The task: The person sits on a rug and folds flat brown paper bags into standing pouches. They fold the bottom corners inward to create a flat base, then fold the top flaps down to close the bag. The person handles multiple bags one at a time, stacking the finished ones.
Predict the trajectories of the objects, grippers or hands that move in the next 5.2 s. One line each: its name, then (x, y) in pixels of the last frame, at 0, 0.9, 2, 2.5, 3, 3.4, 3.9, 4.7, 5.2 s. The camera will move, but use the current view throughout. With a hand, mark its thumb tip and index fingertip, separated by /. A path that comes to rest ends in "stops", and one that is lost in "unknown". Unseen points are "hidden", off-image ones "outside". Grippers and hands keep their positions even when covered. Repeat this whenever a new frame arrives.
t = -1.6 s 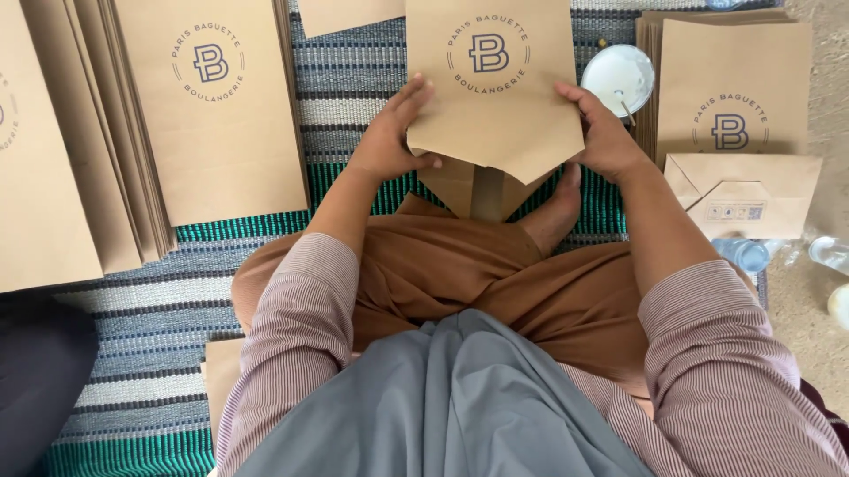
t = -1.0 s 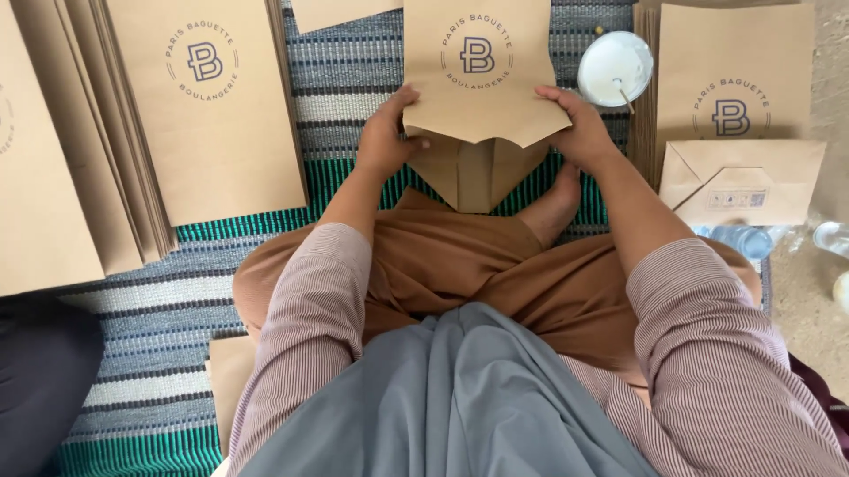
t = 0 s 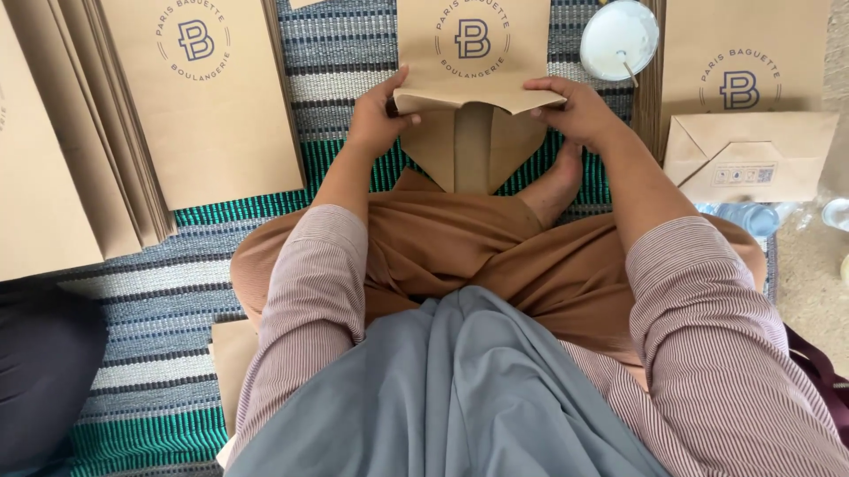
left hand: (415, 119)/(406, 71) (412, 109)/(388, 124) (413, 110)/(410, 99) (416, 127)/(417, 89) (416, 125)/(422, 105) (428, 126)/(424, 94) (399, 123)/(426, 103) (398, 128)/(434, 101) (405, 141)/(442, 107)
right hand: (535, 114)/(523, 87) (544, 110)/(527, 83) (550, 96)/(534, 84) (540, 125)/(528, 89) (533, 127)/(523, 102) (527, 124)/(524, 91) (549, 122)/(517, 96) (561, 124)/(517, 94) (548, 134)/(514, 100)

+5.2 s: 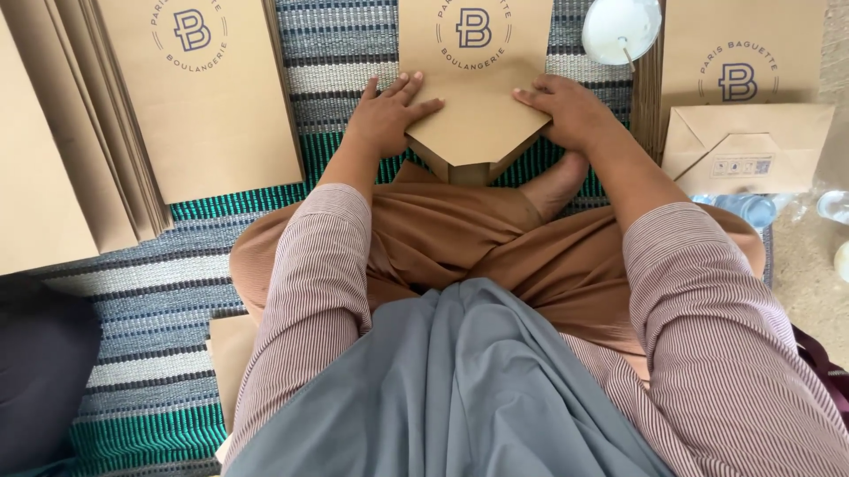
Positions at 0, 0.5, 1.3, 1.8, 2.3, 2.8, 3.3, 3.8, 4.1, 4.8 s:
left hand: (404, 133)/(442, 99) (399, 127)/(426, 94) (408, 120)/(421, 94) (415, 85)/(398, 56) (413, 82)/(402, 41) (450, 94)/(444, 64) (457, 97)/(441, 57) (460, 98)/(448, 60) (458, 87)/(445, 58) (462, 89)/(462, 58)
right hand: (548, 126)/(514, 92) (534, 125)/(515, 98) (528, 120)/(516, 99) (523, 82)/(544, 82) (518, 76)/(546, 73) (471, 102)/(472, 66) (462, 117)/(459, 78) (464, 117)/(462, 78) (467, 106)/(460, 76) (526, 67)/(538, 78)

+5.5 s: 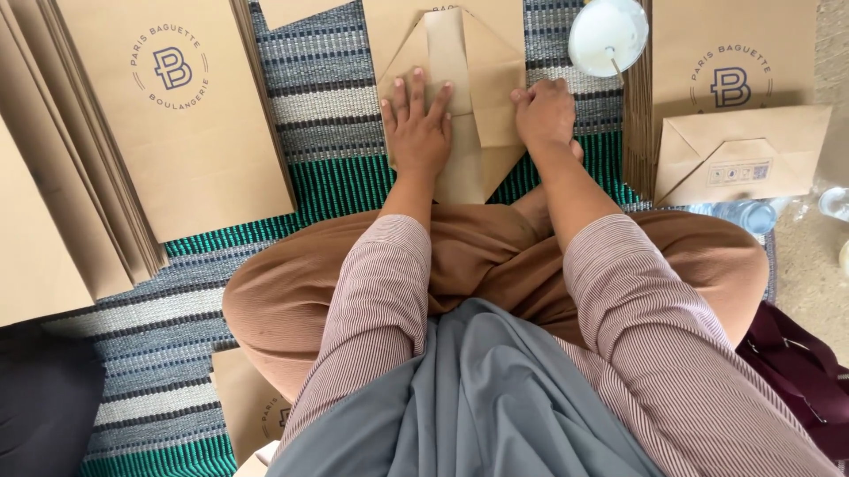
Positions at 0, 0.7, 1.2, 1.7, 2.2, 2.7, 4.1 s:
brown paper bag with logo: (450, 80) (452, 83) (452, 73) (450, 64) (455, 54) (459, 66) (455, 80)
left hand: (450, 115)/(450, 84) (452, 114)/(443, 78) (441, 107)/(430, 76) (430, 75)/(429, 51) (442, 64)/(442, 36) (445, 63)/(444, 21) (440, 120)/(428, 83)
right hand: (523, 90)/(530, 101) (470, 117)/(476, 72) (479, 106)/(479, 70) (475, 71)/(480, 67) (475, 65)/(465, 31) (466, 60)/(463, 18) (479, 92)/(477, 57)

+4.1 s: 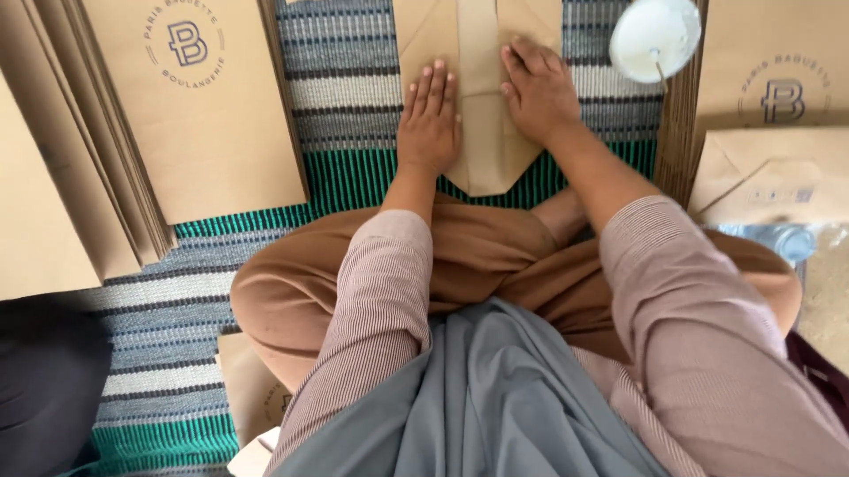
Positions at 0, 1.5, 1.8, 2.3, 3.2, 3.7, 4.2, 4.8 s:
brown paper bag with logo: (480, 72) (480, 87) (480, 81) (478, 50) (478, 44) stops
left hand: (460, 114)/(451, 73) (466, 197)/(457, 101) (465, 195)/(457, 102) (467, 199)/(452, 109) (449, 126)/(452, 101) (449, 129)/(442, 79) (447, 90)/(437, 62) (447, 93)/(434, 46)
right hand: (505, 87)/(506, 49) (501, 194)/(501, 103) (489, 179)/(498, 98) (421, 95)/(411, 60) (409, 68)/(408, 47) (445, 14)/(447, 4) (454, 26)/outside (506, 45)/(513, 2)

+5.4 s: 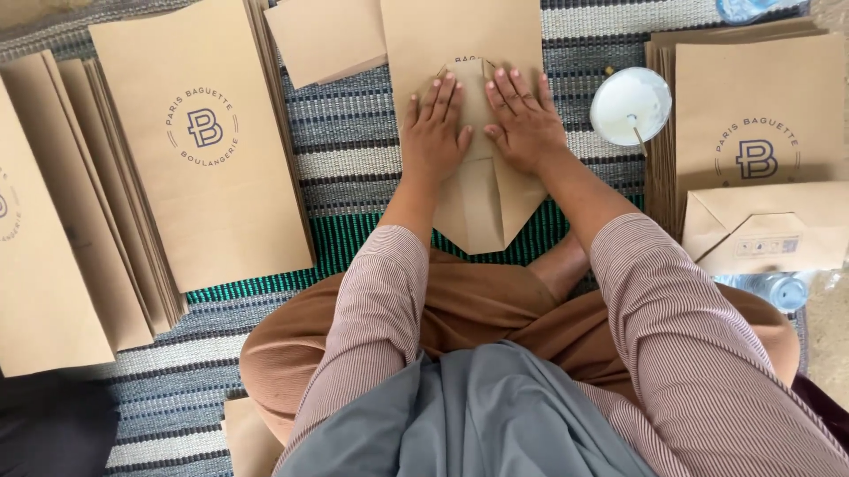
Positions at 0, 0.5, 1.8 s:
left hand: (471, 126)/(459, 84) (468, 119)/(456, 83) (476, 234)/(446, 159)
right hand: (482, 126)/(487, 81) (472, 113)/(480, 69) (466, 175)/(487, 126)

